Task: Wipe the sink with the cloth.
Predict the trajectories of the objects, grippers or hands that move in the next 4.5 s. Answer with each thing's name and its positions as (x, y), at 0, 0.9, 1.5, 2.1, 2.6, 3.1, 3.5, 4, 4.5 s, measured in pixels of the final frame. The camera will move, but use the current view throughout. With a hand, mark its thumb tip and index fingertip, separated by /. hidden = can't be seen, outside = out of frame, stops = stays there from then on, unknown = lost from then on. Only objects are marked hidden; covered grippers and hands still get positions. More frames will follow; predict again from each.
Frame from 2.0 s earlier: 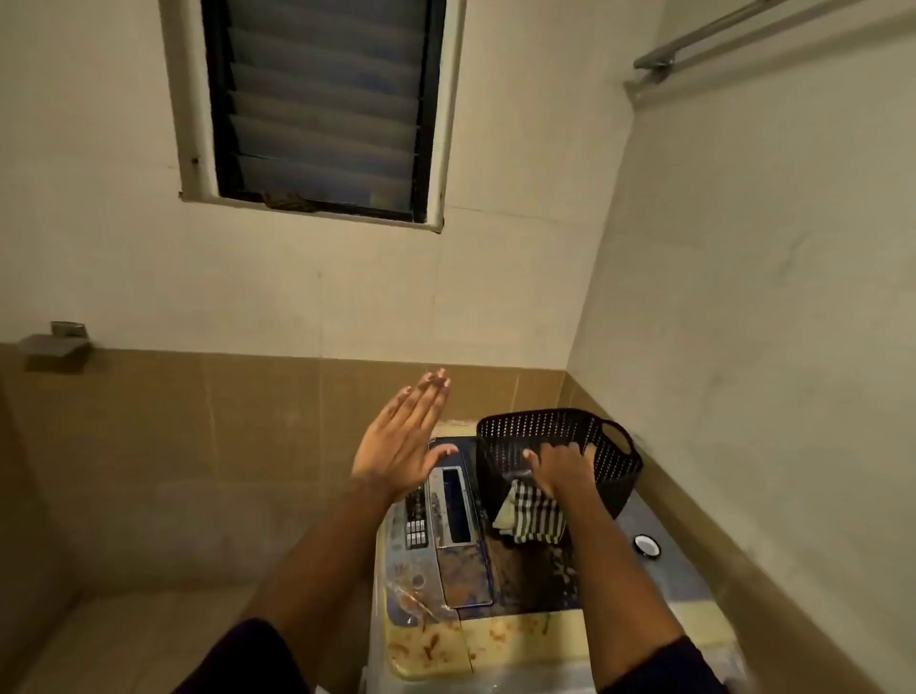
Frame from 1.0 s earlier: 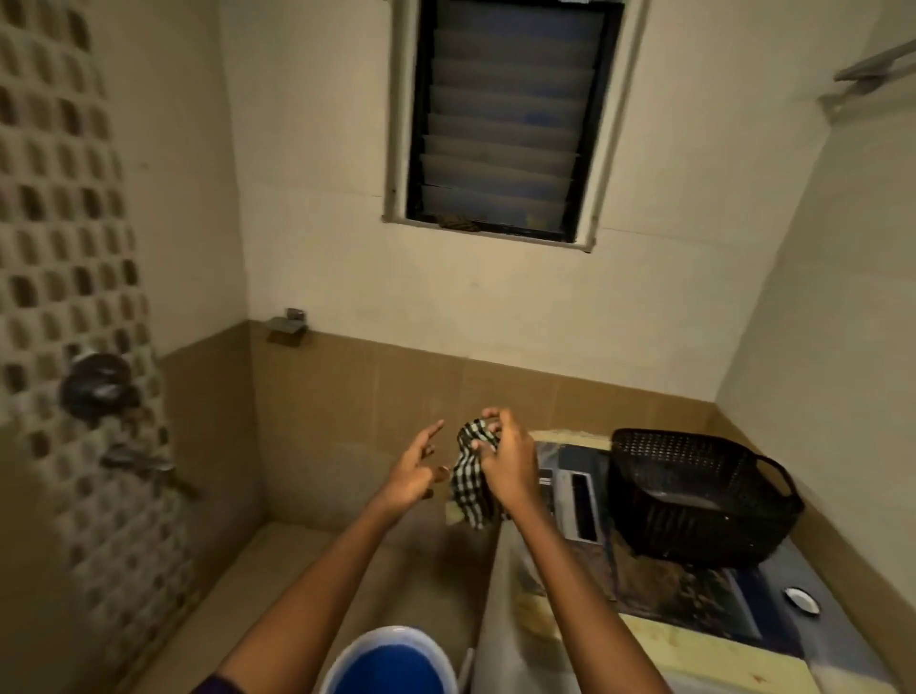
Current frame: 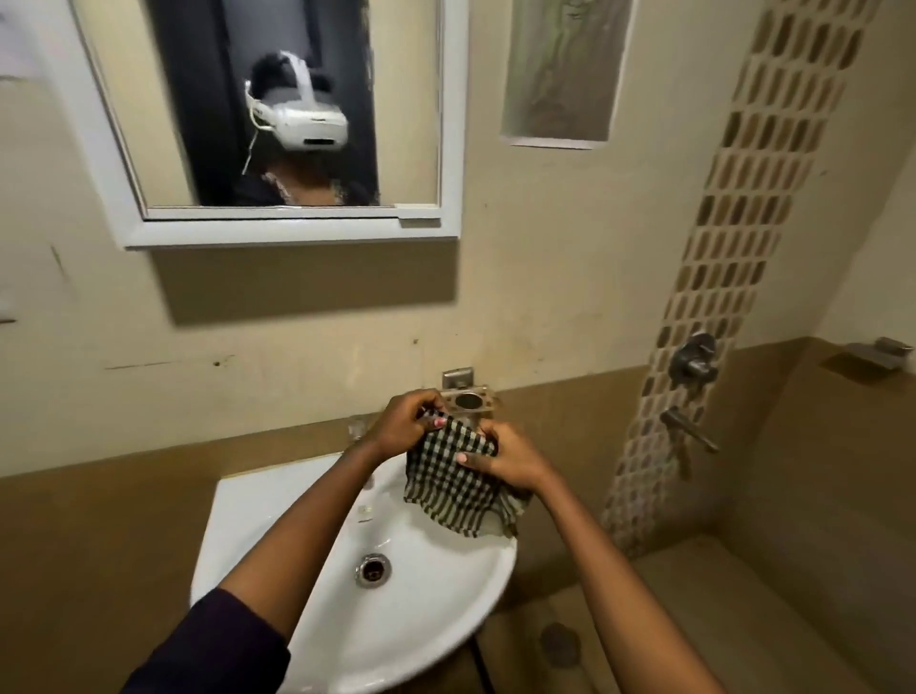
black and cream checkered cloth: (452, 479) (473, 505) (438, 455) (411, 462) (322, 474) (251, 519) (298, 642) (376, 631) (357, 653)
left hand: (440, 423)/(444, 418) (446, 468)/(452, 467) (426, 489)/(441, 464) (330, 467)/(317, 434) (263, 485)/(245, 455) (222, 500)/(211, 474) (241, 535)/(221, 521) (269, 568)/(255, 549) (278, 562)/(283, 588)
right hand: (454, 458)/(465, 447) (489, 515)/(489, 488) (443, 441)/(458, 462) (398, 499)/(391, 473) (327, 496)/(327, 478) (189, 561)/(198, 535) (286, 662)/(275, 633) (361, 653)/(362, 647) outside/(356, 692)

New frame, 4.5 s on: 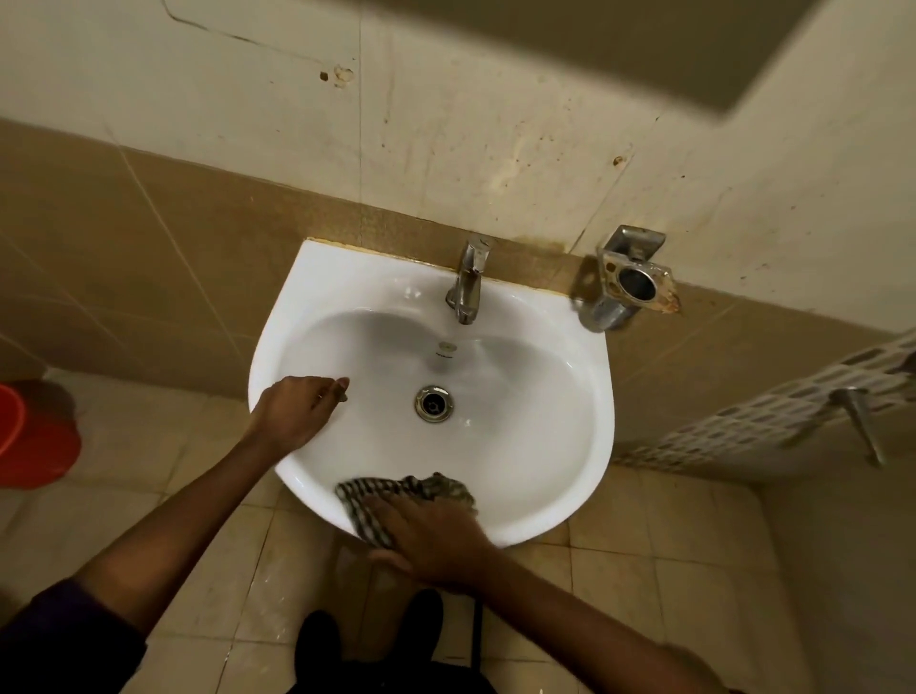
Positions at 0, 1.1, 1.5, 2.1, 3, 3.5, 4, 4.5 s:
black and cream checkered cloth: (398, 498) (447, 435) (511, 427) (373, 360) (527, 388) (447, 371) (361, 439) (540, 443)
left hand: (344, 378)/(343, 396) (340, 376)/(333, 408) (335, 370)/(332, 404) (334, 359)/(315, 317) (337, 363)/(320, 321) (338, 365)/(321, 324) stops
right hand: (376, 564)/(386, 527) (423, 447)/(428, 442) (485, 450)/(475, 427) (334, 372)/(355, 339) (513, 400)/(503, 405) (435, 402)/(430, 391) (338, 464)/(317, 440) (502, 468)/(488, 452)

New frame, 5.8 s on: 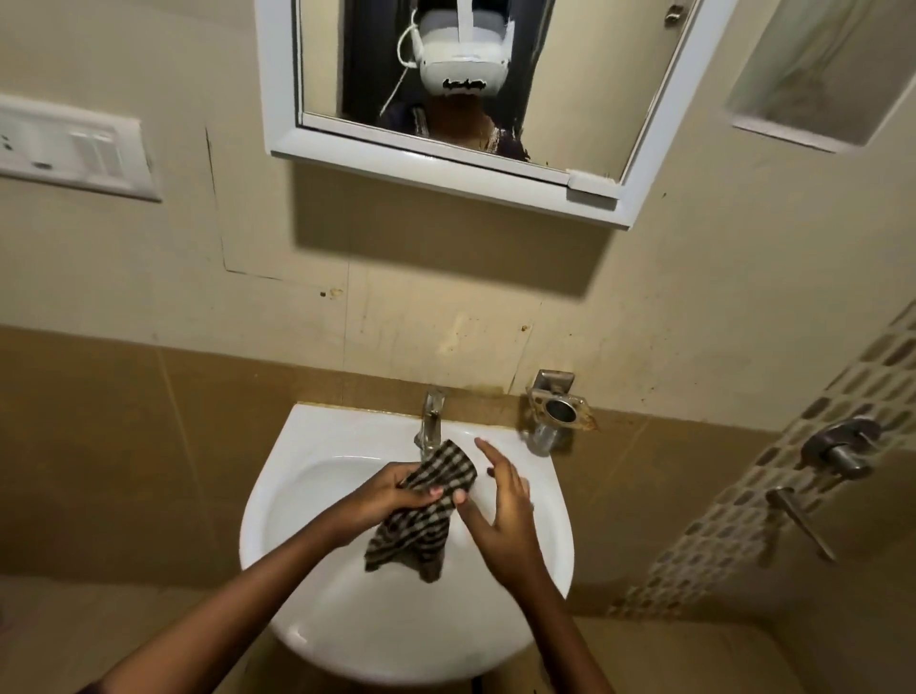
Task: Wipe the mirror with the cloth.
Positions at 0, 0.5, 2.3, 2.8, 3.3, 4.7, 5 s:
black and cream checkered cloth: (421, 515) (442, 507) (484, 477) (508, 325) outside outside outside
left hand: (448, 490)/(451, 487) (414, 494)/(411, 500) (445, 426)/(448, 411) (551, 225)/(567, 187) outside outside outside
right hand: (452, 485)/(474, 436) (451, 463)/(458, 470) (501, 488)/(481, 446) unknown

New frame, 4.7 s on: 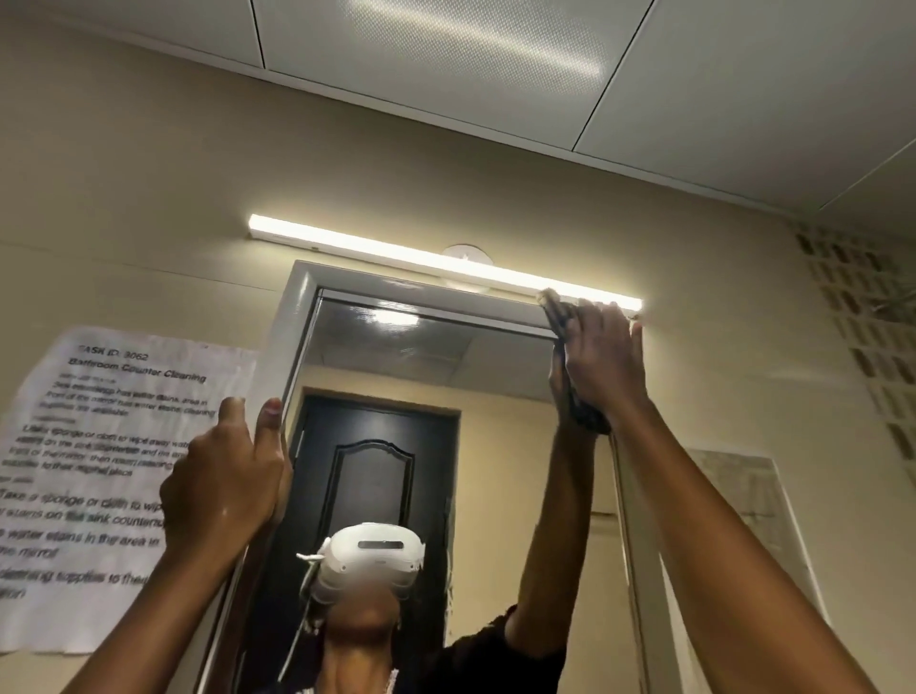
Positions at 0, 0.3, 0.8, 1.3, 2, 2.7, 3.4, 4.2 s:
black and cream checkered cloth: (570, 358) (590, 429) (584, 349) (316, 285) outside (307, 380) (402, 467) (451, 504)
left hand: (272, 400)/(237, 404) (271, 403)/(235, 400) (269, 401)/(238, 403) (264, 395)/(242, 398) (214, 409)/(241, 402) (260, 444)/(239, 408) (254, 451)/(236, 408) (248, 450)/(233, 417)
right hand: (578, 322)/(579, 315) (589, 447)/(618, 408) (569, 351)/(598, 322) (293, 291)/(288, 254) outside (315, 427)/(289, 378) (400, 524)/(376, 463) (460, 563)/(428, 505)

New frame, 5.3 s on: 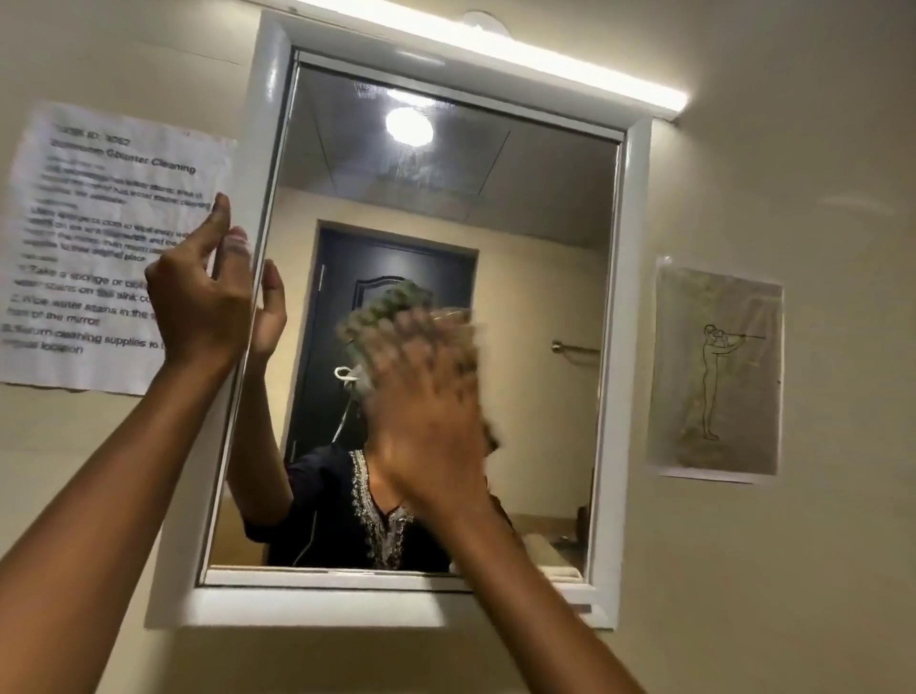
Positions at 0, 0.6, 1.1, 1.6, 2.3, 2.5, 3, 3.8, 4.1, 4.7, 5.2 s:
black and cream checkered cloth: (408, 332) (423, 336) (531, 486) (213, 551) (576, 364) (574, 228) (549, 523) (119, 624) (408, 597) (644, 624) (669, 444)
left hand: (231, 227)/(216, 194) (252, 229)/(223, 201) (240, 233)/(214, 198) (234, 231)/(211, 193) (235, 230)/(212, 197) (234, 227)/(216, 198) (255, 238)/(235, 196) (259, 459)/(283, 411) (276, 483)/(296, 437) (344, 531)/(330, 458) (383, 616)/(385, 528)
right hand: (378, 396)/(383, 328) (369, 384)/(407, 322) (470, 515)/(523, 468) (204, 612)/(196, 556) (533, 376)/(584, 336) (553, 246)/(586, 202) (561, 557)/(536, 502) (232, 599)/(220, 572) (389, 687)/(347, 590) (636, 659)/(610, 628) (678, 470)/(651, 446)

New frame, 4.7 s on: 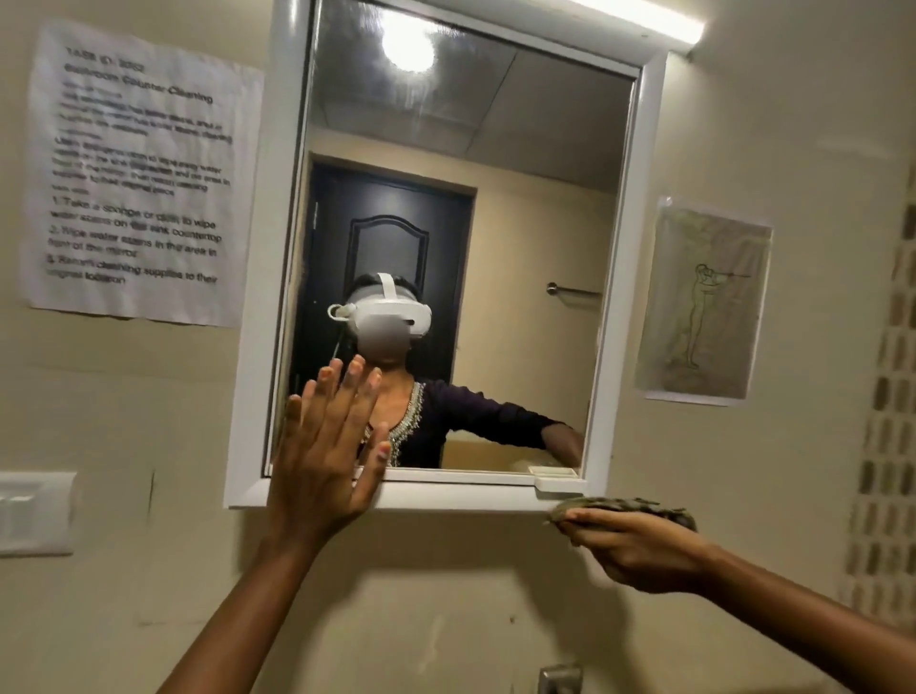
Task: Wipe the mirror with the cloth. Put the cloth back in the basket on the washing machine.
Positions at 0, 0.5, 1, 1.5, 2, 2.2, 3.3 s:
black and cream checkered cloth: (624, 512) (658, 366) (538, 620) outside outside outside hidden
left hand: (382, 436)/(368, 376) (423, 494)/(422, 429) (431, 693)/(446, 646) outside outside outside unknown
right hand: (617, 537)/(596, 516) (663, 386)/(642, 367) (549, 579)/(544, 539) outside outside outside unknown

